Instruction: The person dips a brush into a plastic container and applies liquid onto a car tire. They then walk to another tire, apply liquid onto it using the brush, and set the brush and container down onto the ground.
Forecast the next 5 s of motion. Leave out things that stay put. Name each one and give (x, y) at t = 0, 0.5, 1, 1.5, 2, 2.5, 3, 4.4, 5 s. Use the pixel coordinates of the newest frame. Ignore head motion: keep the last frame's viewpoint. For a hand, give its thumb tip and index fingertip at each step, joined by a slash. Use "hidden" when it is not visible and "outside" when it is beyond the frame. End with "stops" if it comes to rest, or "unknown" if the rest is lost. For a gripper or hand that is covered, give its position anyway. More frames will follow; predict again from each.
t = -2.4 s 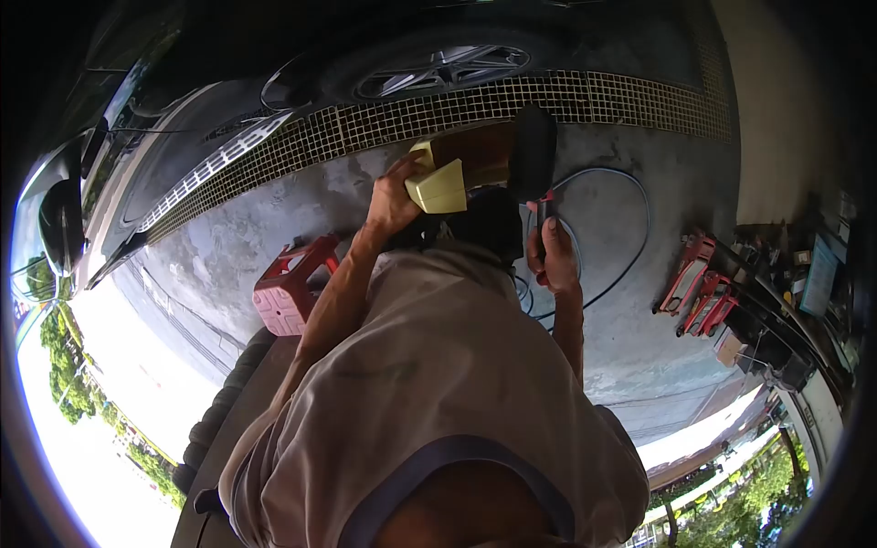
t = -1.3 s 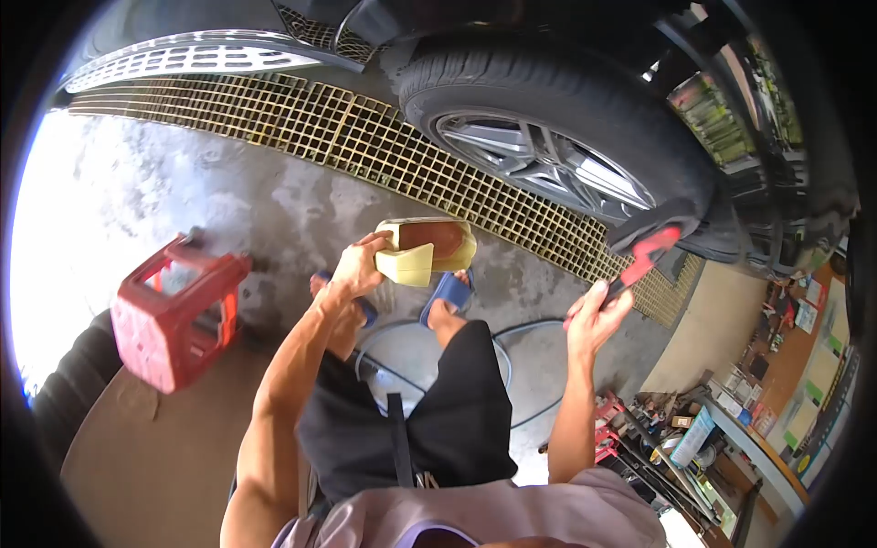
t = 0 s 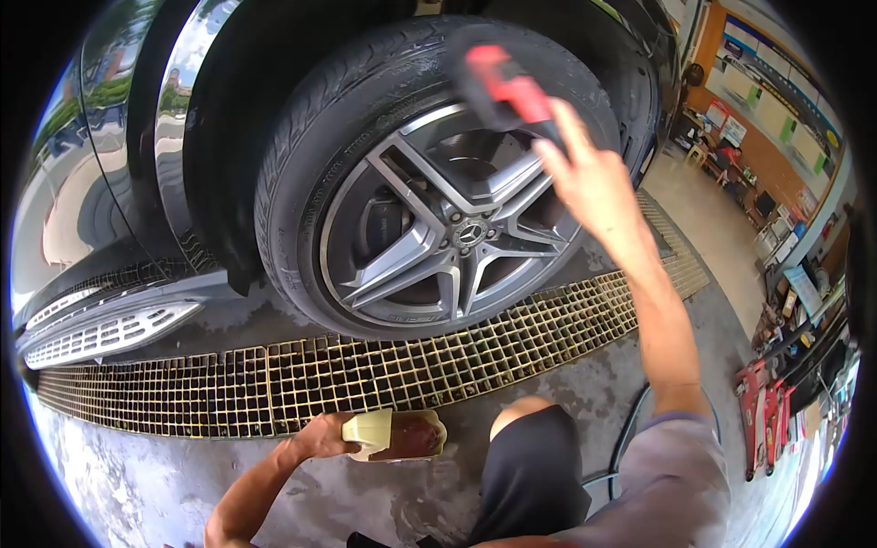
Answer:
cut-open yellow plastic jug: (396, 434) (395, 440) (393, 439) (385, 443) (389, 446) (381, 447) (357, 461) stops
red-and-black sponge brush: (515, 93) (618, 244) (498, 252) (417, 424) (422, 435) (461, 406) (400, 361) (308, 280) (292, 195)
left hand: (359, 450)/(360, 425) (362, 458)/(363, 429) (357, 454)/(351, 437) (354, 453)/(357, 430) (355, 452)/(359, 428) (348, 457)/(347, 440) (322, 474)/(323, 453) (310, 475)/(321, 449) (314, 475)/(323, 450)
right hand: (542, 148)/(555, 105) (617, 256)/(613, 255) (511, 311)/(522, 276) (439, 403)/(428, 395) (439, 420)/(449, 417) (485, 394)/(488, 397) (432, 350)/(437, 380) (351, 317)/(326, 278) (318, 248)/(321, 186)

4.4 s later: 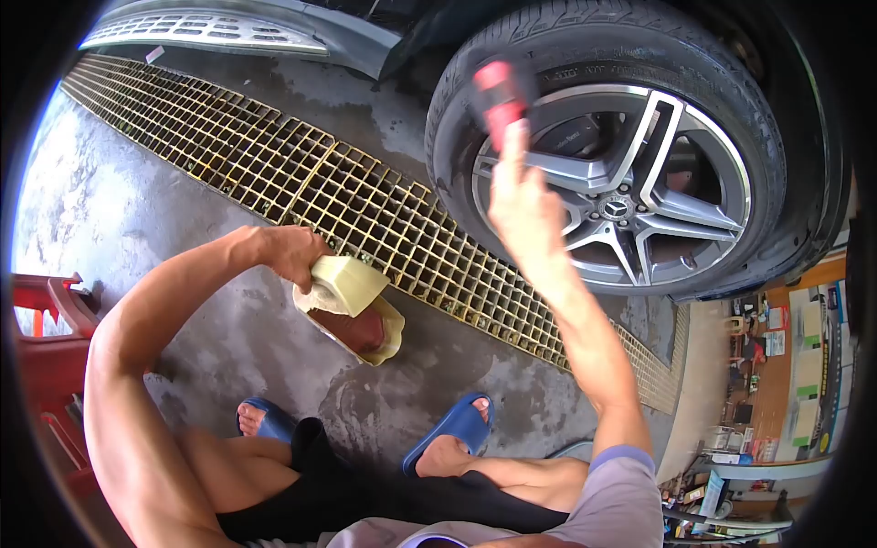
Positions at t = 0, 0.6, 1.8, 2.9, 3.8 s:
red-and-black sponge brush: (504, 112) (622, 53) (763, 292) (771, 181) (622, 340)
right hand: (506, 178)/(526, 127) (603, 106)/(642, 75) (754, 309)/(760, 304) (772, 247)/(779, 214) (610, 356)/(626, 347)

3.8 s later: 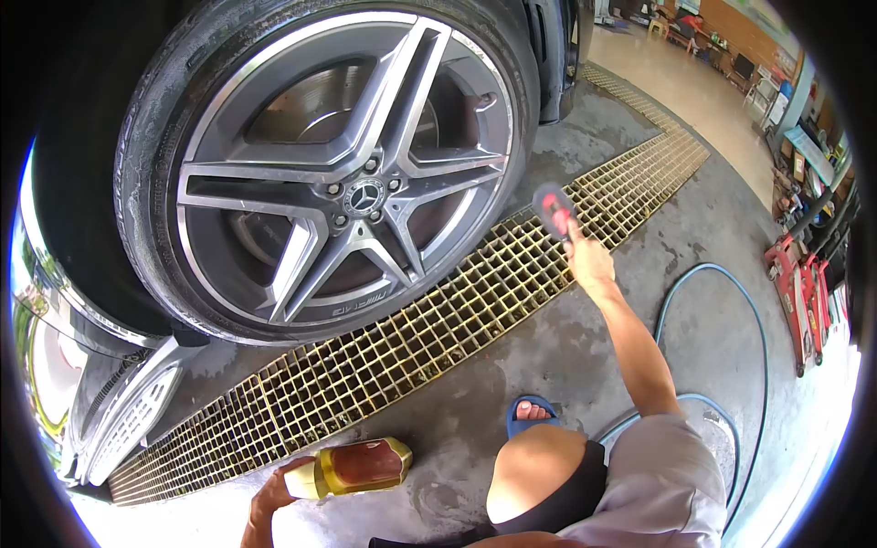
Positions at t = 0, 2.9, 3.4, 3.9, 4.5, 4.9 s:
red-and-black sponge brush: (559, 219) (557, 104) outside (522, 188) (479, 291) (483, 257)
right hand: (568, 246)/(572, 217) (554, 118)/(545, 119) (348, 9)/outside (511, 198)/(523, 193) (484, 304)/(484, 294) (470, 283)/(498, 263)

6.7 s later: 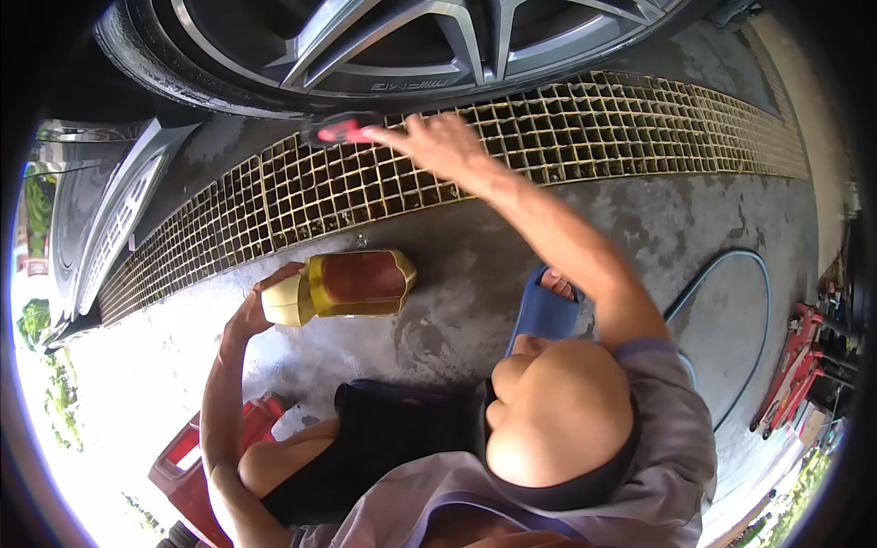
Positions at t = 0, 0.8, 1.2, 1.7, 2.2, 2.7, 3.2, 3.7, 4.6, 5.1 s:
cut-open yellow plastic jug: (343, 285) (340, 288) (339, 289) (330, 292) (330, 294) (332, 291) (325, 301) (319, 304) (328, 297) (329, 292)
red-and-black sponge brush: (351, 132) (592, 92) (346, 161) (193, 117) (409, 152) (200, 115) (412, 144) (350, 136) hidden (193, 129)
right hand: (410, 137)/(368, 127) (600, 92)/(581, 106) (369, 156)/(356, 182) (243, 168)/(223, 109) (431, 184)/(426, 144) (260, 141)/(211, 114) (444, 161)/(409, 137) (400, 162)/(364, 140) unknown

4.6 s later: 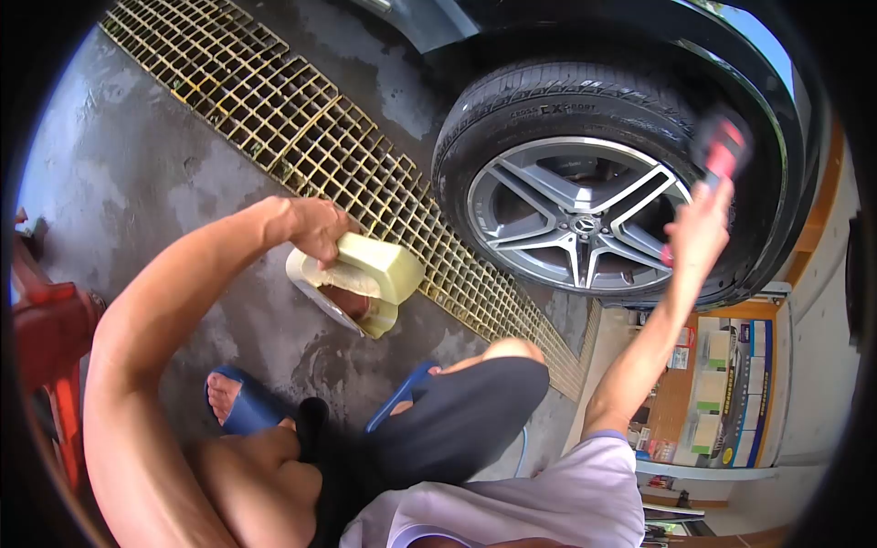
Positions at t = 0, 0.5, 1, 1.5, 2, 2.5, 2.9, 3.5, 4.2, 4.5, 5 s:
cut-open yellow plastic jug: (355, 284) (362, 281) (358, 282) (362, 285) (364, 286) (368, 291) (367, 284) (371, 277) (753, 368) (799, 390) (761, 407)
red-and-black sponge brush: (718, 160) (522, 134) (495, 278) (474, 233) (737, 192) (612, 308) (486, 268) (458, 185) (769, 398) (793, 448) (751, 468)
left hand: (323, 265)/(344, 245) (325, 262)/(351, 244) (323, 265)/(349, 240) (325, 271)/(348, 240) (322, 268)/(352, 239) (330, 278)/(350, 243) (326, 275)/(342, 253) (325, 276)/(344, 262) (761, 419)/(760, 382) (816, 402)/(811, 367) (774, 401)/(767, 381)
right hand: (696, 185)/(712, 174) (502, 181)/(533, 153) (508, 304)/(500, 278) (500, 274)/(489, 239) (711, 226)/(721, 219) (598, 307)/(594, 307) (480, 273)/(464, 272) (465, 227)/(433, 203) (783, 436)/(756, 431) (799, 475)/(783, 470) (758, 484)/(746, 476)

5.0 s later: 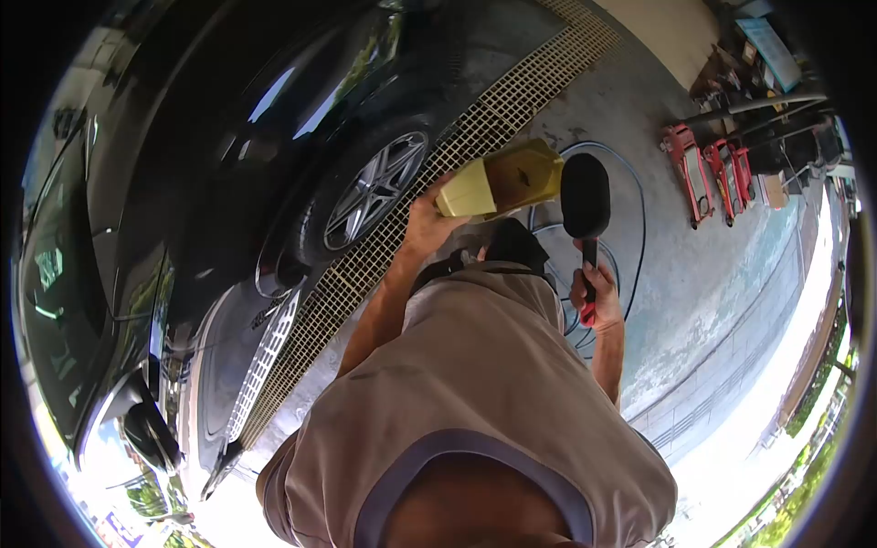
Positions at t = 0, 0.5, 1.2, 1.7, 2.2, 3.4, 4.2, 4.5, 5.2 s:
cut-open yellow plastic jug: (502, 182) (548, 34) outside outside outside outside outside outside outside
red-and-black sponge brush: (586, 225) (616, 31) outside outside hidden hidden outside outside (174, 2)
left hand: (468, 215)/(458, 184) (526, 47)/(517, 30) outside outside outside outside outside outside outside
right hand: (588, 263)/(575, 244) (618, 51)/(606, 45) outside outside unknown

